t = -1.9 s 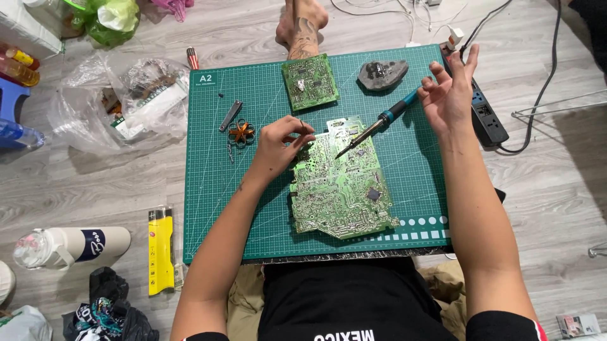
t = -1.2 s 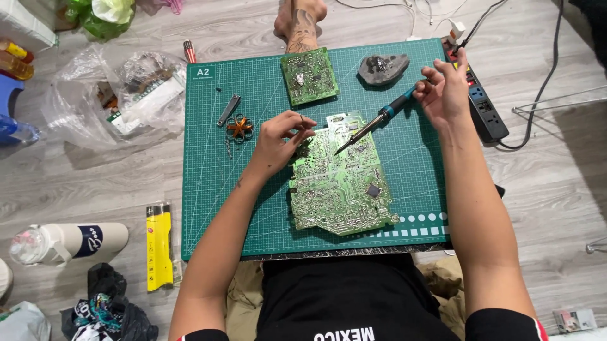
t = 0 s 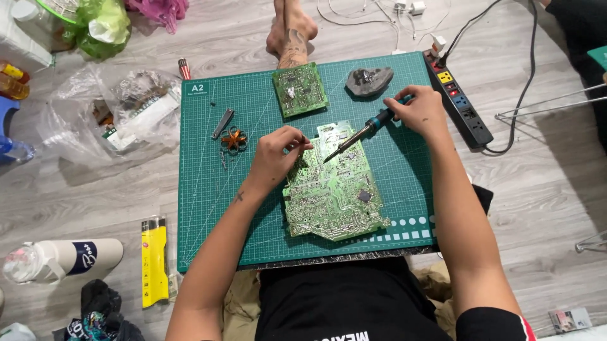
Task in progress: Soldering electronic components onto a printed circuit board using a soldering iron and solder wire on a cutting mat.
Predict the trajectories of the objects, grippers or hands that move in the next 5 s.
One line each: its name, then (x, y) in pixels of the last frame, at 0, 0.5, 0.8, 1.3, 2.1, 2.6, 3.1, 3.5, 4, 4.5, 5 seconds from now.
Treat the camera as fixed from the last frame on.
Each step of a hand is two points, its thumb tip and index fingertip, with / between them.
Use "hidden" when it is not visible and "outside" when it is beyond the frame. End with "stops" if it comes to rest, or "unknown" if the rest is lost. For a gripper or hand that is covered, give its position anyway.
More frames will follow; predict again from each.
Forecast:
teal-handled soldering iron: (374, 124) (375, 112) (381, 111) (386, 113) (384, 114) (383, 116) (382, 115) (381, 115) (379, 116) (378, 128) (386, 122)
metal tweezers: (298, 138) (297, 136) (295, 136) (298, 137) (299, 139) (296, 138) (296, 136) (291, 144) (276, 142) (269, 111) (273, 124)
left hand: (308, 143)/(303, 145) (307, 145)/(306, 141) (308, 145)/(307, 139) (309, 143)/(301, 145) (311, 141)/(302, 146) (307, 140)/(298, 145) (306, 139)/(298, 144) (301, 140)/(300, 140) (286, 131)/(293, 146) (274, 123)/(287, 126) (289, 129)/(292, 125)
right hand: (389, 103)/(395, 103) (393, 88)/(415, 78) (404, 76)/(398, 79) (391, 92)/(398, 85) (391, 91)/(397, 87) (392, 91)/(394, 82) (394, 93)/(397, 65) (392, 93)/(392, 71) (390, 93)/(390, 74) (387, 123)/(381, 118) (397, 106)/(391, 110)

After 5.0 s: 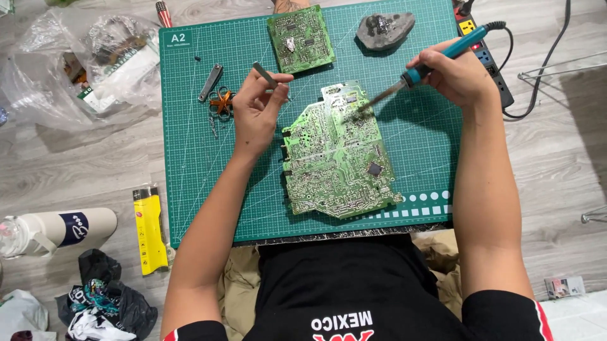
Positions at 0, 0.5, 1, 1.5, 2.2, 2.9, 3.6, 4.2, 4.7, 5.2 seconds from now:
teal-handled soldering iron: (411, 78) (408, 76) (405, 77) (402, 78) (397, 80) (398, 80) (400, 81) (397, 78) (397, 68) (395, 71)
metal tweezers: (270, 80) (288, 99) (297, 112) (299, 113) (302, 119) (312, 130) (307, 133) (297, 131) (300, 123) (300, 108)
left hand: (290, 85)/(293, 80) (309, 106)/(308, 99) (316, 118)/(315, 108) (319, 119)/(317, 107) (320, 119)/(320, 108) (325, 122)/(328, 119) (322, 121)/(326, 118) (313, 112)/(317, 109) (310, 109)/(313, 101) (306, 102)/(310, 91)
right hand: (421, 56)/(413, 61) (420, 55)/(411, 62) (417, 56)/(409, 60) (411, 60)/(402, 60) (407, 54)/(404, 59) (407, 54)/(405, 61) (416, 58)/(405, 61) (425, 67)/(406, 58) (428, 57)/(411, 54) (431, 51)/(410, 55)

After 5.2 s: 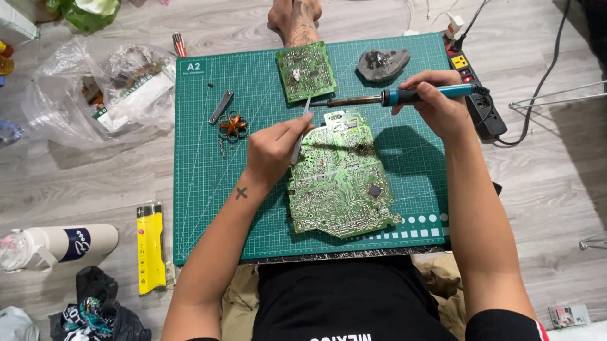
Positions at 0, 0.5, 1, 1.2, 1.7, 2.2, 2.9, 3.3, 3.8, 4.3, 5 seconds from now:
teal-handled soldering iron: (390, 98) (386, 104) (386, 106) (387, 105) (383, 106) (386, 104) (381, 104) stops
metal tweezers: (302, 130) (296, 133) (297, 124) (290, 119) (288, 117) (296, 110) (297, 104) (298, 101) (297, 104) (294, 106) (303, 115)
left hand: (307, 124)/(311, 114) (313, 122)/(313, 108) (318, 133)/(305, 95) (319, 133)/(303, 92) (318, 133)/(316, 108) (317, 134)/(284, 79) (311, 129)/(280, 74) (310, 129)/(283, 76) (308, 127)/(285, 78) (309, 126)/(293, 80) (316, 144)/(304, 87)
right hand: (422, 82)/(404, 84) (413, 92)/(398, 89) (414, 91)/(398, 93) (418, 89)/(401, 92) (413, 93)/(395, 94) (415, 87)/(398, 91) (408, 93)/(393, 94) (405, 94)/(391, 95) (402, 96)/(388, 96) (403, 97)/(388, 97) (406, 92)/(393, 95)

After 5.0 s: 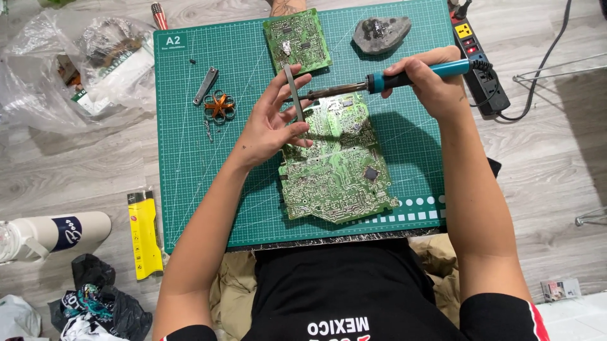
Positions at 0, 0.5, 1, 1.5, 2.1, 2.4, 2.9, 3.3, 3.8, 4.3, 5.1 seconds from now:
teal-handled soldering iron: (376, 82) (379, 80) (394, 63) (400, 55) (392, 76) (380, 85) (380, 103) (399, 83) (400, 79) stops
metal tweezers: (295, 97) (296, 95) (305, 71) (318, 62) (313, 94) (305, 109) (284, 107) (277, 103) (297, 107) (289, 119) (289, 118)
left hand: (310, 128)/(296, 64) (314, 127)/(298, 63) (271, 88)/(270, 53) (263, 81)/(268, 61) (293, 103)/(285, 63) (303, 108)/(304, 83) (268, 87)/(276, 81) (260, 82)/(267, 73) (282, 101)/(276, 94) (276, 120)/(283, 111) (281, 120)/(286, 113)
right hand: (407, 67)/(393, 71) (410, 63)/(394, 69) (430, 49)/(410, 54) (436, 44)/(416, 48) (424, 57)/(407, 62) (411, 66)/(394, 72) (408, 81)/(393, 84) (429, 56)/(413, 67) (409, 66)/(406, 65) (412, 63)/(401, 67) (415, 62)/(402, 65)

